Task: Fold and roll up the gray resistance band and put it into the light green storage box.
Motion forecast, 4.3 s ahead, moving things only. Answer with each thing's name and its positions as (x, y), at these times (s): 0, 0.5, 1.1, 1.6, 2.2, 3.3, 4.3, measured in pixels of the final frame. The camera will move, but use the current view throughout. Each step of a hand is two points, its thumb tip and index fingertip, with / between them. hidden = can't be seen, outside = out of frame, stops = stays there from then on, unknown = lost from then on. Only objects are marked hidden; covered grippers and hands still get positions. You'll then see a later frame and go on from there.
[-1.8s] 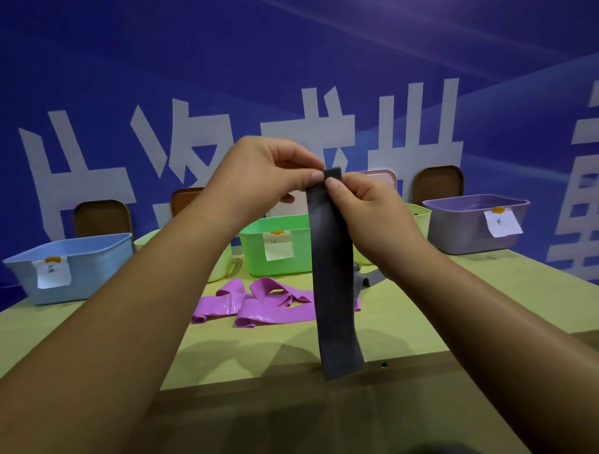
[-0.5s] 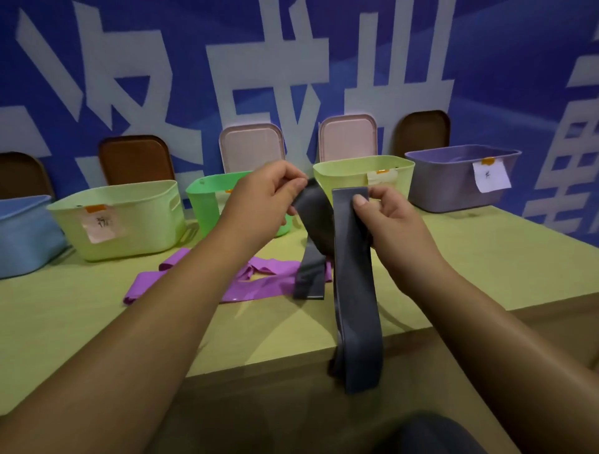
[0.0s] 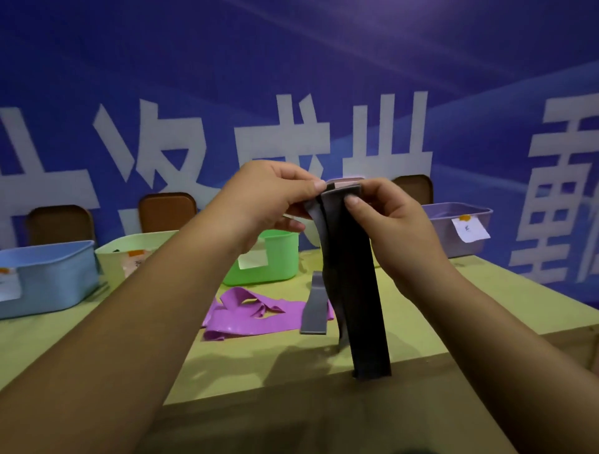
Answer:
gray resistance band bunch: (358, 281) (332, 287) (294, 310) (282, 306) (274, 324) (293, 314) (298, 282)
gray resistance band: (328, 257) (295, 274) (256, 315) (240, 300) (248, 339) (234, 329) (238, 293)
left hand: (321, 187)/(322, 191) (280, 162)/(294, 178) (248, 183)/(267, 188) (246, 201)/(256, 203) (252, 210)/(248, 221) (233, 237)/(245, 232) (246, 207)/(246, 211)
right hand: (351, 196)/(344, 189) (324, 186)/(316, 180) (288, 200)/(277, 199) (282, 210)/(274, 211) (257, 235)/(249, 235) (278, 224)/(271, 221) (283, 208)/(278, 204)

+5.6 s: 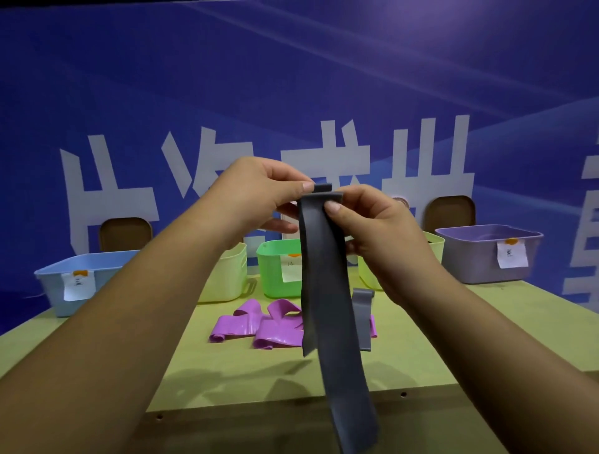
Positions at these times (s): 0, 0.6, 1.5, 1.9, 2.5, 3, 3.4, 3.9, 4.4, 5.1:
gray resistance band bunch: (334, 318) (340, 303) (331, 321) (319, 293) (323, 285) (374, 338) (379, 350) (388, 362) (390, 357) (388, 356)
gray resistance band: (308, 281) (314, 308) hidden hidden hidden hidden hidden hidden hidden hidden
gray resistance band: (362, 319) (362, 319) (362, 319) (362, 319) (362, 319) (362, 319) (362, 319) (370, 302) (362, 303) (360, 297)
left hand: (308, 185)/(311, 188) (310, 196)/(316, 198) (307, 206)/(318, 214) (312, 211)/(320, 205) (311, 193)/(320, 186) (351, 245)/(357, 237) (365, 273)/(370, 266) (369, 343)/(369, 332) (357, 291)/(358, 293) (356, 289)/(353, 285)
right hand: (332, 203)/(327, 198) (334, 207)/(333, 202) (327, 216)/(327, 213) (329, 210)/(336, 221) (321, 235)/(315, 242) (357, 270)/(351, 276) (371, 274)/(367, 275) (387, 281)/(385, 288) (390, 278)/(383, 280) (383, 281)/(374, 279)

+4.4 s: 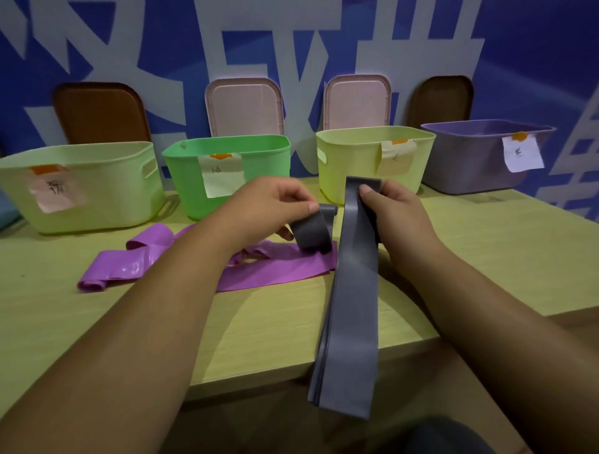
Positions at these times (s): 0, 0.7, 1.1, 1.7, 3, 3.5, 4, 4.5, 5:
gray resistance band bunch: (354, 295) (352, 297) (353, 300) (353, 300) (351, 307) (353, 303) (363, 241) (418, 232) (411, 292)
gray resistance band: (314, 229) (310, 220) (309, 218) (310, 218) (305, 228) (307, 222) (300, 157) hidden hidden
left hand: (313, 208)/(314, 211) (310, 205)/(306, 199) (306, 201)/(302, 195) (309, 199)/(312, 194) (315, 202)/(305, 198) (323, 193)/(310, 189) (316, 101)/(319, 76) (236, 60)/(267, 28) (195, 109)/(198, 120)
right hand: (362, 187)/(352, 191) (352, 191)/(339, 188) (348, 196)/(336, 195) (349, 195)/(336, 192) (326, 217)/(323, 220) (342, 211)/(341, 223) (364, 86)/(342, 89) outside/(365, 71) (344, 87)/(319, 122)

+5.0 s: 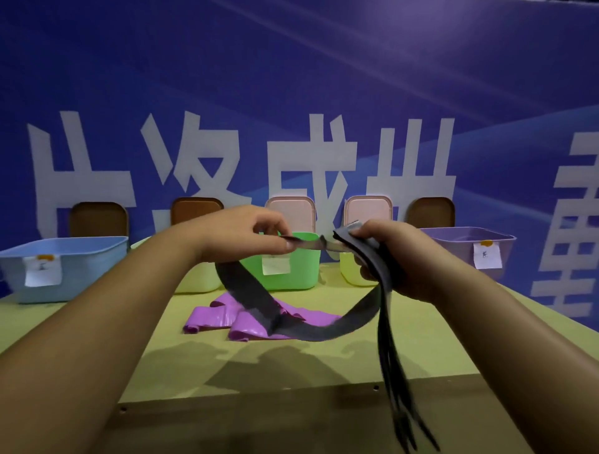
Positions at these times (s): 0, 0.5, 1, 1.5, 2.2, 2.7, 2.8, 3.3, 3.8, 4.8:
gray resistance band bunch: (387, 328) (337, 317) (324, 301) (331, 307) (320, 298) (325, 305) (323, 304) (324, 299) (311, 282) (288, 335)
gray resistance band: (285, 314) (311, 285) (297, 288) (284, 281) hidden hidden hidden hidden hidden hidden
left hand: (295, 242)/(292, 244) (287, 235)/(300, 221) (295, 194)/(302, 196) (295, 183)/(301, 189) (302, 192)/(313, 198) (297, 192)/(315, 197) (295, 190)/(315, 199) (313, 198)/(319, 196) (294, 181)/(305, 173) (278, 253)/(286, 248)
right hand: (354, 235)/(343, 246) (330, 230)/(310, 233) (327, 214)/(309, 212) (328, 210)/(314, 206) (322, 207)/(319, 202) (319, 206)/(320, 207) (319, 206)/(320, 207) (317, 205)/(319, 203) (301, 226)/(290, 235) (291, 271)/(292, 280)

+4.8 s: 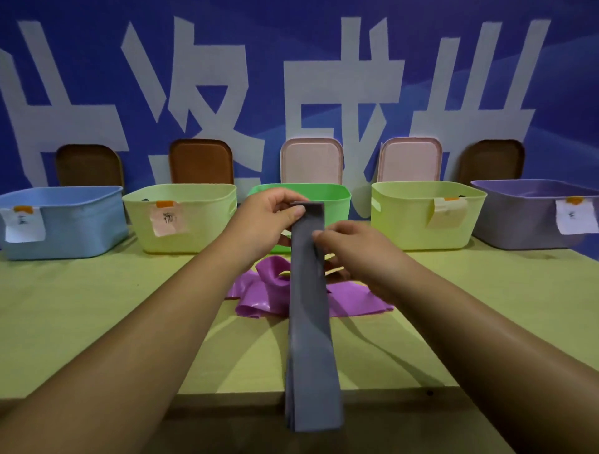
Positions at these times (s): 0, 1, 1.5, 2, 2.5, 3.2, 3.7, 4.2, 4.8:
gray resistance band bunch: (310, 314) (313, 311) (314, 312) (313, 316) (313, 315) (310, 307) (309, 302) (312, 296) (309, 288)
left hand: (298, 209)/(308, 203) (302, 229)/(308, 221) (298, 220)/(308, 222) (302, 232)/(309, 222) (303, 240)/(304, 217) (302, 246)/(305, 231) (303, 251)/(301, 229) (302, 247)/(313, 237) (298, 231)/(299, 224)
right hand: (315, 234)/(316, 244) (322, 225)/(319, 217) (316, 231)/(311, 226) (316, 222)/(309, 236) (317, 233)/(310, 224) (315, 242)/(313, 226) (313, 244)/(314, 228) (315, 240)/(315, 217) (311, 230)/(303, 221)

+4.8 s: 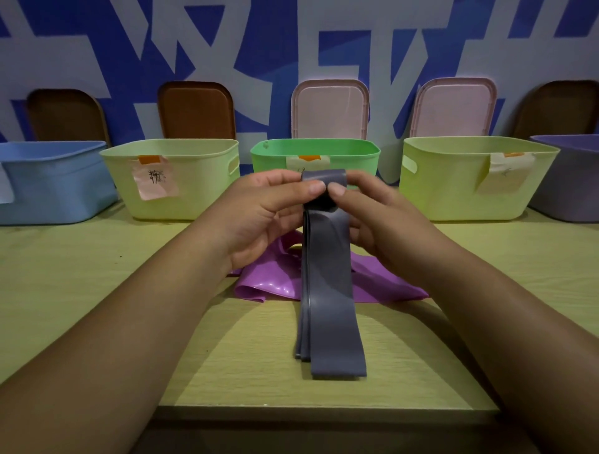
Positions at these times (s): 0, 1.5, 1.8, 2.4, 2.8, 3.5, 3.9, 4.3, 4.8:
gray resistance band bunch: (328, 267) (357, 184) (359, 166) (371, 174) (360, 214) (356, 229) (359, 230) (360, 204) (368, 192)
left hand: (316, 191)/(316, 183) (337, 105)/(330, 92) (351, 57)/(357, 80) (366, 69)/(360, 68) (343, 78)/(345, 103) (347, 142)/(333, 112) (348, 158)/(342, 106) (356, 153)/(333, 90) (362, 165)/(370, 165)
right hand: (333, 190)/(322, 178) (356, 142)/(332, 156) (355, 104)/(370, 49) (332, 128)/(355, 115) (363, 117)/(352, 113) (360, 160)/(356, 152) (376, 165)/(352, 142) (376, 115)/(355, 114) (379, 120)/(379, 95)

